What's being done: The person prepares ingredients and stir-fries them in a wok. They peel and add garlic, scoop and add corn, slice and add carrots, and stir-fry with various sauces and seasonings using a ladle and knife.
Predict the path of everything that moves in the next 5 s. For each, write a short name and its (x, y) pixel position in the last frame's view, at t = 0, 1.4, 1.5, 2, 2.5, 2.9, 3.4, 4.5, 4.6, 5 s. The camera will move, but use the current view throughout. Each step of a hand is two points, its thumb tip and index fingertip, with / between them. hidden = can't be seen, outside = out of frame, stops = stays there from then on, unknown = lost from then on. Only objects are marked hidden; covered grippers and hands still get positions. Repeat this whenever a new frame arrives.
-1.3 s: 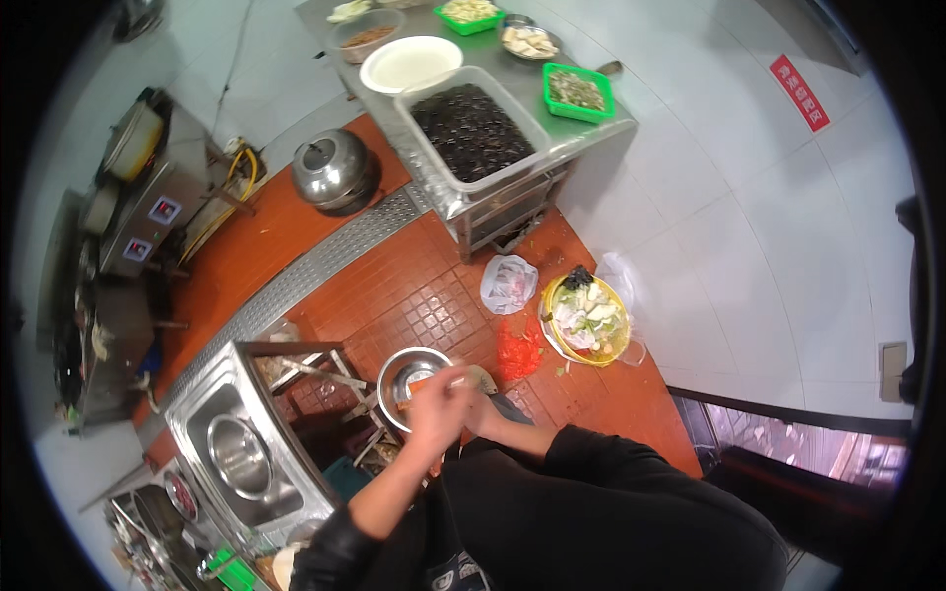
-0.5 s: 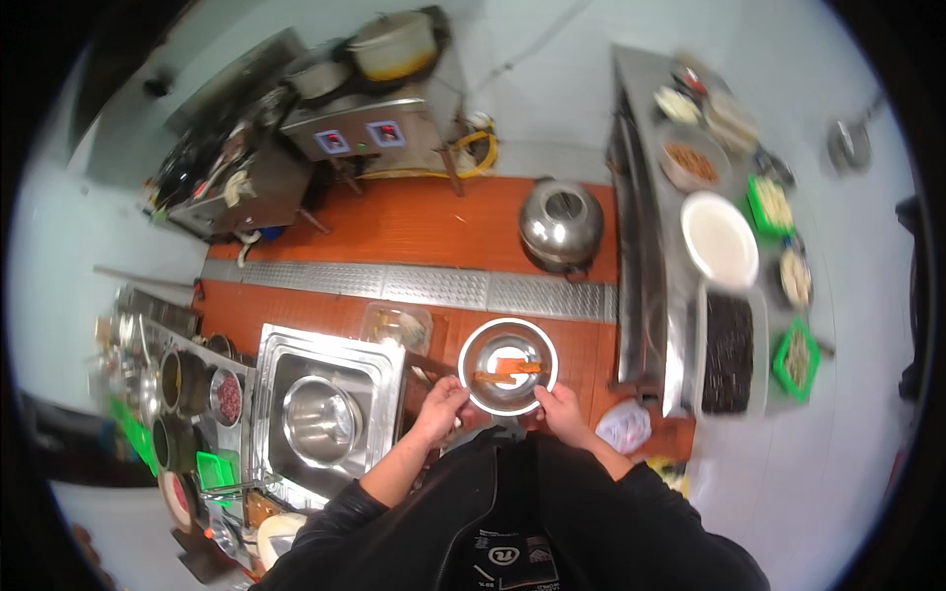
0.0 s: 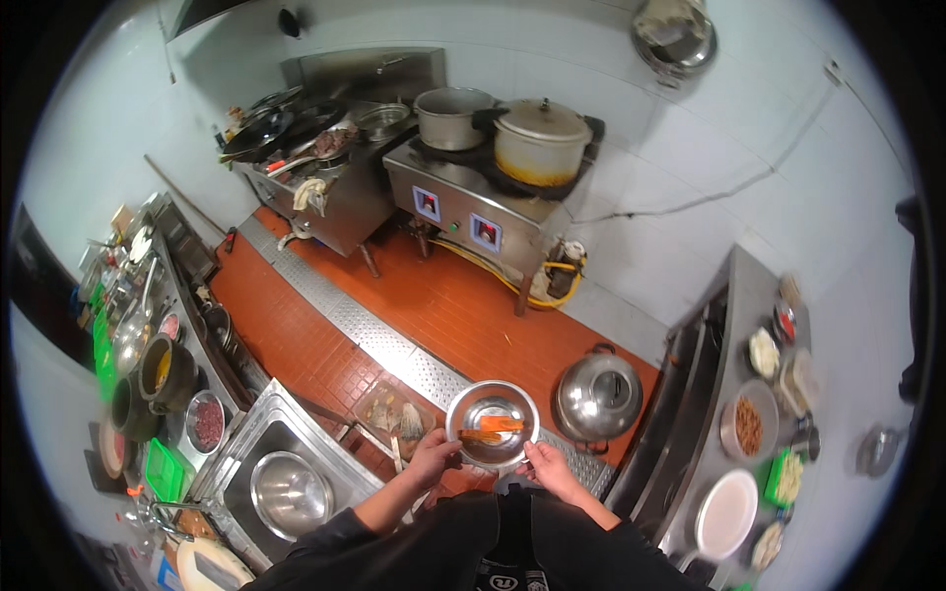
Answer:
small steel bowl: (492, 424) (269, 244) (253, 247) (204, 174) (237, 143) (237, 140) (248, 142) (206, 234) (203, 251) (182, 294)
orange seasoning block: (500, 424) (276, 250) (258, 254) (207, 175) (224, 163) (235, 155) (249, 147) hidden hidden hidden
narrow orange-brown seasoning piece: (479, 436) (272, 250) (256, 253) (203, 182) (246, 147) hidden hidden hidden hidden hidden
long steel ladle with wooden handle: hidden (250, 149) (250, 149) (250, 149) (257, 145) (271, 133) (263, 132) (276, 131) (277, 134) (248, 141)
left hand: (458, 442)/(456, 443) (268, 261)/(265, 262) (252, 263)/(250, 264) (201, 188)/(199, 189) (234, 154)/(230, 157) (235, 150)/(235, 150) (244, 151)/(243, 153) (204, 244)/(204, 245) (204, 260)/(204, 261) (191, 295)/(190, 298)
right hand: (526, 445)/(518, 458) (319, 196)/(319, 210) (295, 182)/(296, 195) (246, 155)/(247, 167) (250, 160)/(250, 164) (283, 147)/(285, 143) (274, 148)/(276, 146) (289, 137)/(285, 137) (287, 138)/(285, 139) (251, 157)/(252, 156)

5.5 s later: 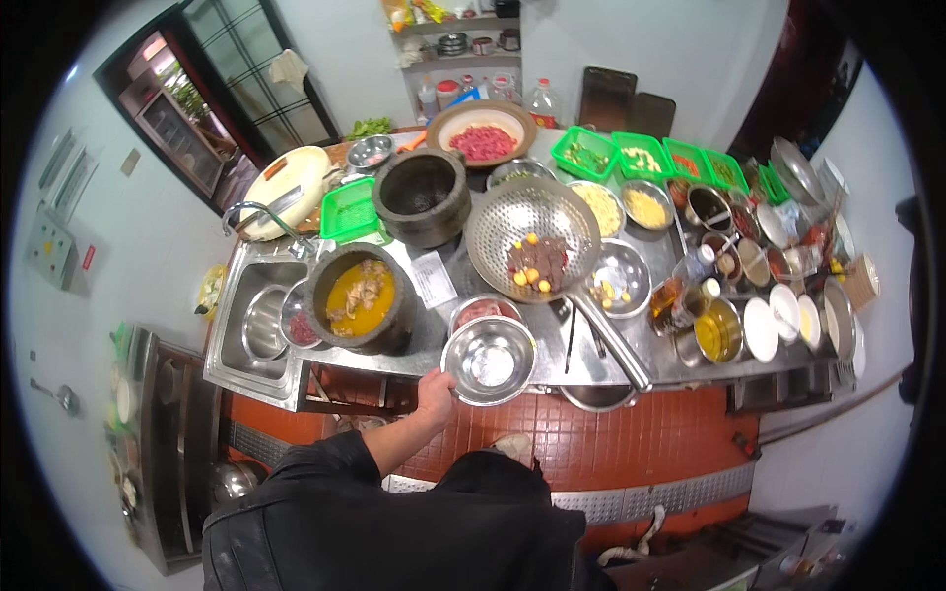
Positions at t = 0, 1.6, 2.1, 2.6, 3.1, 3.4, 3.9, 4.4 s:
left hand: (453, 379)/(458, 372) (576, 134)/(582, 111) (733, 584)/(733, 572) outside/(711, 590) outside outside (720, 563)/(712, 563) (726, 499)/(718, 500)
right hand: (696, 527)/(700, 521) outside outside outside outside outside outside outside

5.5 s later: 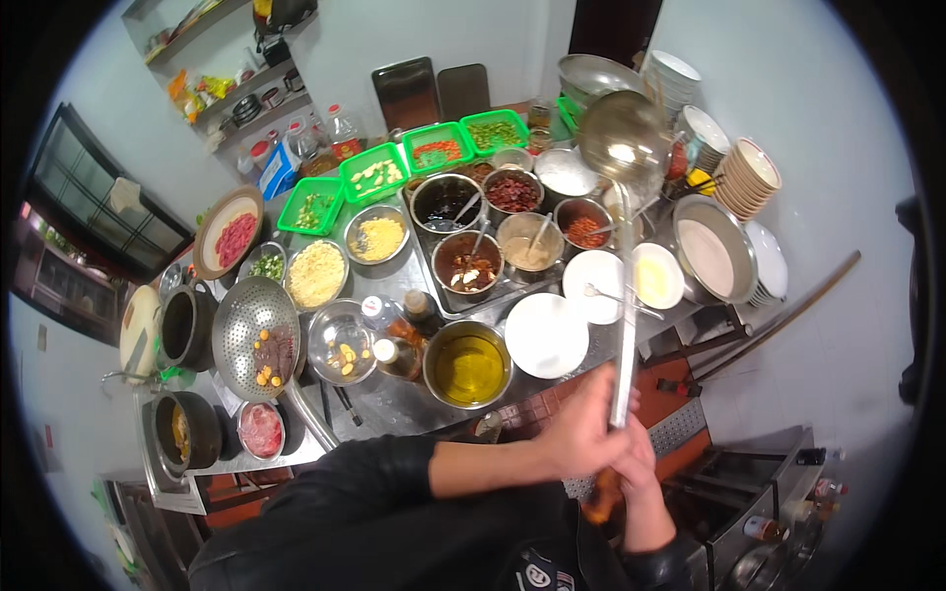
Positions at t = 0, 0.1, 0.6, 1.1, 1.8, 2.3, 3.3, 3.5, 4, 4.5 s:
long steel ladle with wooden handle: (627, 303) (541, 264) (377, 275) (379, 302) (392, 313) (403, 321) (373, 309) (374, 297) (378, 293) (395, 281)
metal spoon with chili paste: (479, 239) (479, 239) (471, 245) (476, 259) (496, 272) (476, 216) (488, 254) stops
metal spoon with dark sauce: (467, 207) (467, 207) (467, 207) (467, 207) (467, 207) (467, 207) (465, 210) (464, 219) (480, 190) (458, 201)
left hand: (634, 429)/(630, 375) (561, 375)/(549, 326) (385, 383)/(377, 332) (398, 416)/(387, 366) (412, 427)/(400, 378) (417, 426)/(408, 383) (394, 396)/(387, 363) (395, 389)/(386, 355) (398, 365)/(392, 337) (396, 356)/(408, 322)
right hand: (612, 454)/(600, 410) (561, 398)/(548, 400) (473, 235)/(485, 236) (478, 250)/(485, 255) (514, 263)/(515, 271) (530, 223)/(533, 228) (481, 205)/(484, 206) (469, 210)/(473, 207) (496, 185)/(502, 193) (490, 195)/(496, 196)

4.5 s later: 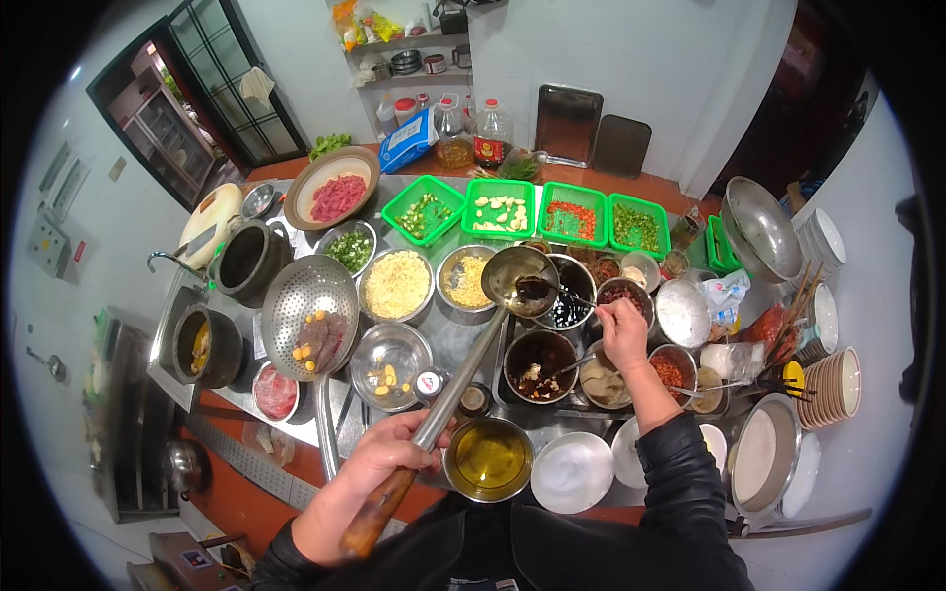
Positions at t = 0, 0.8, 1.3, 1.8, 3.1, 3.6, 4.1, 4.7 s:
long steel ladle with wooden handle: (463, 381) (498, 357) (649, 360) (670, 483) outside hidden hidden hidden
glass sauce jar with red label: (534, 252) (534, 252) (534, 252) (536, 249) outside outside outside outside
left hand: (424, 459)/(454, 423) (490, 442)/(506, 393) (498, 259)/(510, 230) (538, 268)/(540, 242) outside outside outside outside
right hand: (602, 309)/(607, 313) (586, 357)/(584, 351) (623, 491)/(625, 458) outside/(594, 570) outside outside outside outside

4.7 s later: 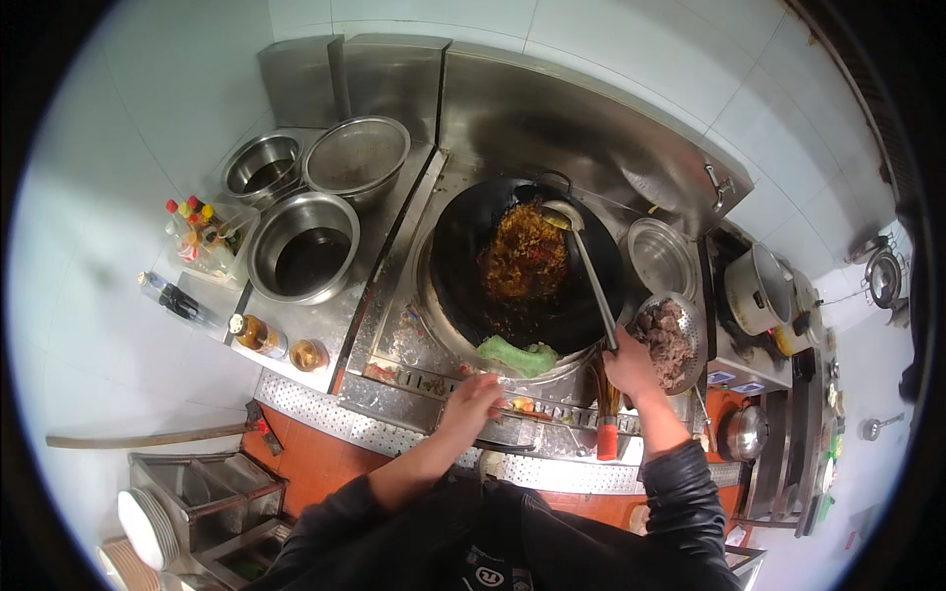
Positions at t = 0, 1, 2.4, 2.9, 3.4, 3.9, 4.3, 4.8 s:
long steel ladle with wooden handle: (594, 284) (601, 370) (557, 445) (564, 454) stops
large black wok: (528, 270) (534, 298) (522, 388) stops
green cloth: (516, 356) (518, 409) (514, 518) stops
glass sauce jar with red label: (307, 355) (307, 355) (307, 355) (310, 342) (444, 540) outside outside outside
left hand: (497, 387)/(496, 380) (507, 399)/(508, 399) (332, 397)/(300, 380) (323, 340)/(309, 321) (421, 538)/(460, 493) outside outside (432, 578)/outside
right hand: (608, 351)/(617, 327) (615, 440)/(611, 413) (616, 511)/(586, 513) outside outside outside unknown

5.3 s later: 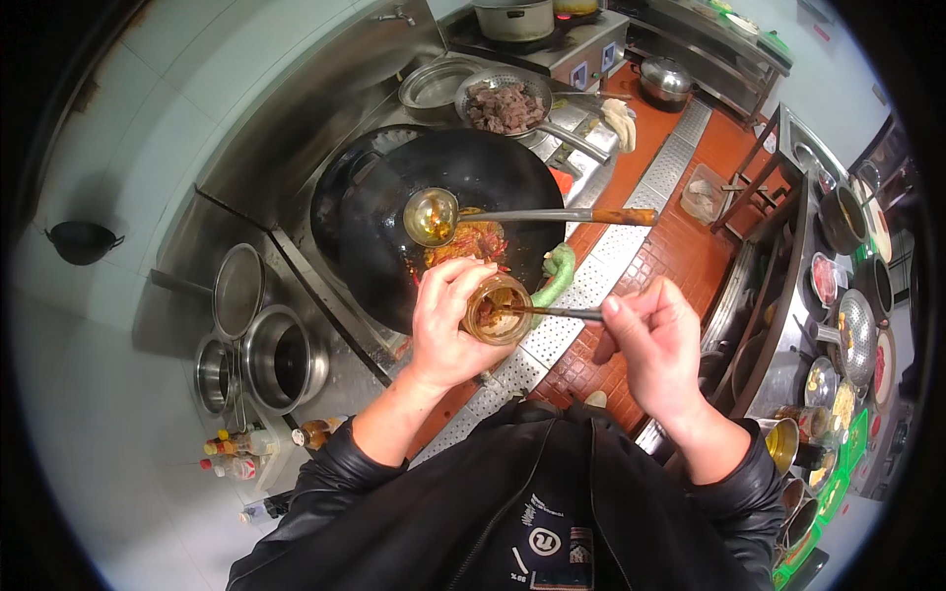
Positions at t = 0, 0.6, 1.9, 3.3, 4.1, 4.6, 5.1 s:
metal spoon with dark sauce: (550, 312) (558, 334) (510, 330) hidden (399, 316) (414, 319) (428, 339)
glass sauce jar with red label: (497, 309) (503, 312) (444, 295) (380, 314) (393, 309) (412, 307) (427, 339)
left hand: (515, 324)/(493, 267) (498, 330)/(514, 275) (477, 300)/(422, 270) (414, 327)/(366, 284) (426, 330)/(386, 282) (435, 333)/(411, 280) (423, 365)/(446, 313)
right hand: (605, 305)/(626, 323) (630, 367)/(631, 353) (527, 350)/(518, 367) (526, 305)/(531, 307) (513, 357)/(485, 323) (471, 357)/(472, 343) (511, 370)/(503, 353)

